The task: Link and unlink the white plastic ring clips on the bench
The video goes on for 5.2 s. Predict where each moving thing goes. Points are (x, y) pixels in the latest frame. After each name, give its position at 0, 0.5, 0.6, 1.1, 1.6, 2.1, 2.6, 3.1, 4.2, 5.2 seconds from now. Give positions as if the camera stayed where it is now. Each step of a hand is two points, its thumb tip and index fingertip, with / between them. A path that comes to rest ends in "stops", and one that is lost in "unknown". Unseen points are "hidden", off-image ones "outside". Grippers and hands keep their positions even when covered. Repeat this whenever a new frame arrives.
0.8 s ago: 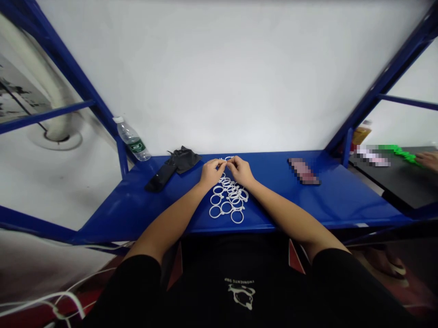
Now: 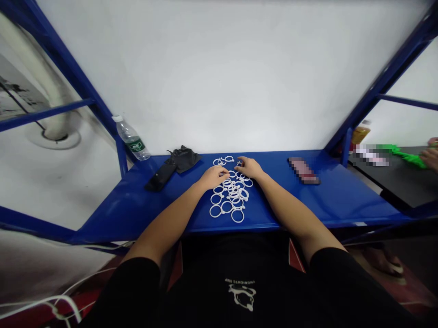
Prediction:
white plastic ring clip: (240, 165) (240, 164) (237, 164) (227, 170) (231, 176) hidden hidden hidden hidden hidden
white plastic ring clip: (217, 162) (217, 162) (217, 162) (217, 162) (216, 163) (224, 162) (227, 168) (227, 168) hidden hidden
white plastic ring clip: (222, 161) (222, 161) (222, 161) (222, 161) (222, 161) (222, 162) (222, 163) (221, 165) (230, 167) (228, 168)
left hand: (228, 176)/(229, 175) (228, 171)/(229, 168) (227, 170)/(229, 167) (226, 168)/(229, 169) (217, 168)/(220, 165) (222, 166)/(225, 157) (227, 167)/(227, 168) (224, 163)/(226, 164) (229, 171)/(230, 163) (227, 170)/(229, 166)
right hand: (235, 168)/(237, 158) (239, 165)/(237, 164) (237, 163)/(234, 161) (228, 167)/(225, 169) (231, 171)/(228, 169) (231, 166)/(228, 161) (230, 168)/(228, 169) (231, 165)/(229, 166) (231, 162)/(228, 163) (232, 166)/(227, 166)

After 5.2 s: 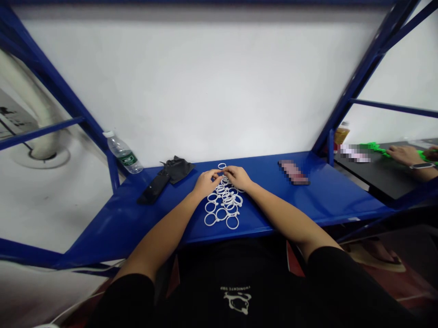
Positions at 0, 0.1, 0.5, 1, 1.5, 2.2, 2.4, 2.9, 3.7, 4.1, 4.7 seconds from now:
left hand: (221, 177)/(222, 172) (221, 177)/(222, 175) (222, 180)/(223, 180) (223, 182)/(223, 181) (223, 183)/(223, 182) (224, 183)/(224, 181) (224, 184)/(225, 181) (222, 179)/(223, 176) (220, 174)/(221, 176) (219, 174)/(221, 173) (228, 220)/(231, 180)
right hand: (225, 173)/(220, 173) (226, 171)/(221, 172) (226, 173)/(221, 173) (225, 175)/(221, 176) (224, 176)/(221, 177) (231, 167)/(226, 166) (233, 167)/(227, 163) (225, 166)/(225, 166) (221, 173)/(220, 174) (224, 171)/(223, 172) (234, 199)/(224, 172)

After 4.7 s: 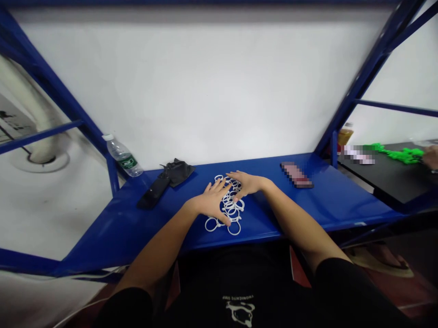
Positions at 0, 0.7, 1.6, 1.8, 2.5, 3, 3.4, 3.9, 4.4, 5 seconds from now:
pile of white plastic ring clips: (228, 202) (224, 195) (222, 192) (221, 186) (219, 180) (220, 176) (220, 174) stops
left hand: (230, 225)/(232, 183) (223, 215)/(224, 181) (222, 214)/(222, 181) (226, 195)/(223, 177) (225, 185)/(216, 170) (225, 200)/(218, 199) (226, 195)/(224, 189) (226, 194)/(225, 177) (213, 180)/(207, 187) (219, 186)/(215, 184)
right hand: (235, 202)/(225, 175) (235, 214)/(219, 180) (231, 206)/(221, 181) (228, 189)/(222, 178) (223, 183)/(223, 169) (225, 194)/(231, 196) (224, 192)/(223, 191) (226, 187)/(223, 182) (237, 190)/(236, 184) (243, 175)/(242, 169)

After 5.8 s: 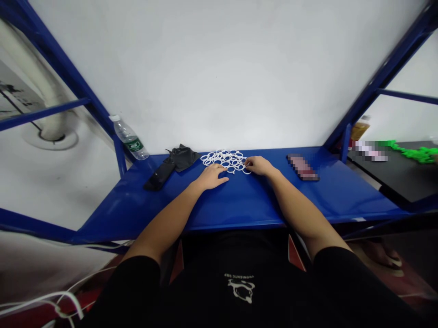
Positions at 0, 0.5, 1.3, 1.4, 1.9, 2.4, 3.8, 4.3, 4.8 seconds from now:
white plastic ring clip: (246, 169) (233, 169) (230, 170) (230, 172) (230, 185) (231, 193) stops
white plastic ring clip: hidden hidden hidden hidden (231, 169) (229, 171) (222, 191) (219, 198) (219, 198)
white plastic ring clip: hidden hidden hidden hidden hidden hidden (242, 165) (242, 164) (232, 169)
left hand: (227, 178)/(228, 171) (229, 170)/(229, 170) (228, 169)/(228, 174) (229, 171)/(229, 175) (231, 180)/(231, 184) (228, 172)/(226, 172) (237, 190)/(236, 182) (237, 186)/(236, 183) (229, 169)/(228, 172)
right hand: (247, 168)/(245, 166) (236, 166)/(231, 163) (233, 169)/(229, 170) (234, 169)/(230, 172) (238, 171)/(228, 168) (230, 172)/(228, 169) (246, 163)/(240, 160) (247, 163)/(243, 156) (235, 170)/(229, 165)

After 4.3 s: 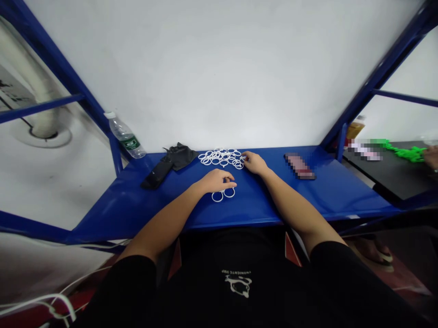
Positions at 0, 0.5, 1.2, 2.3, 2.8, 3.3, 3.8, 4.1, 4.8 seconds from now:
white plastic ring clip: (240, 163) (230, 168) (228, 169) (219, 188) stops
white plastic ring clip: hidden hidden hidden (231, 161) (227, 169) (228, 169) (227, 182) (225, 186) (224, 188)
left hand: (235, 184)/(234, 182) (227, 167)/(226, 171) (230, 172)/(225, 177) (226, 170)/(228, 159) (226, 168)/(224, 171) (229, 171)/(226, 174) (231, 183)/(223, 183) (232, 180)/(230, 179) (227, 173)/(228, 165)
right hand: (245, 162)/(241, 155) (233, 168)/(227, 164) (233, 169)/(229, 170) (232, 164)/(233, 165) (229, 169)/(226, 167) (231, 170)/(228, 170) (249, 163)/(240, 160) (244, 161)/(241, 155) (241, 161)/(239, 160)

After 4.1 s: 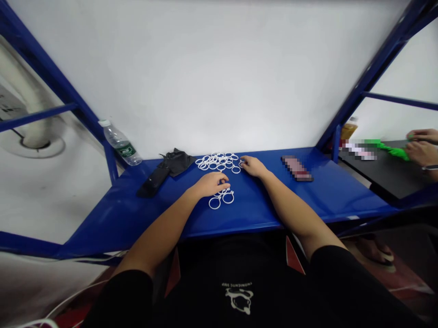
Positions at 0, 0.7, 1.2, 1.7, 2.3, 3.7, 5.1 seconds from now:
white plastic ring clip: (242, 165) (235, 164) (226, 178) (226, 178) (220, 174) (226, 188) hidden
white plastic ring clip: (236, 170) (236, 170) (236, 170) (236, 170) (236, 170) (225, 176) (229, 184)
left hand: (229, 185)/(228, 183) (225, 177)/(226, 169) (225, 176)/(221, 181) (225, 175)/(221, 180) (224, 175)/(218, 180) (226, 175)/(221, 182) (223, 175)/(224, 173)
right hand: (242, 164)/(239, 159) (238, 165)/(236, 164) (228, 176)/(226, 175) (228, 176)/(225, 175) (237, 164)/(231, 159) (226, 174)/(225, 175) (230, 174)/(226, 171)

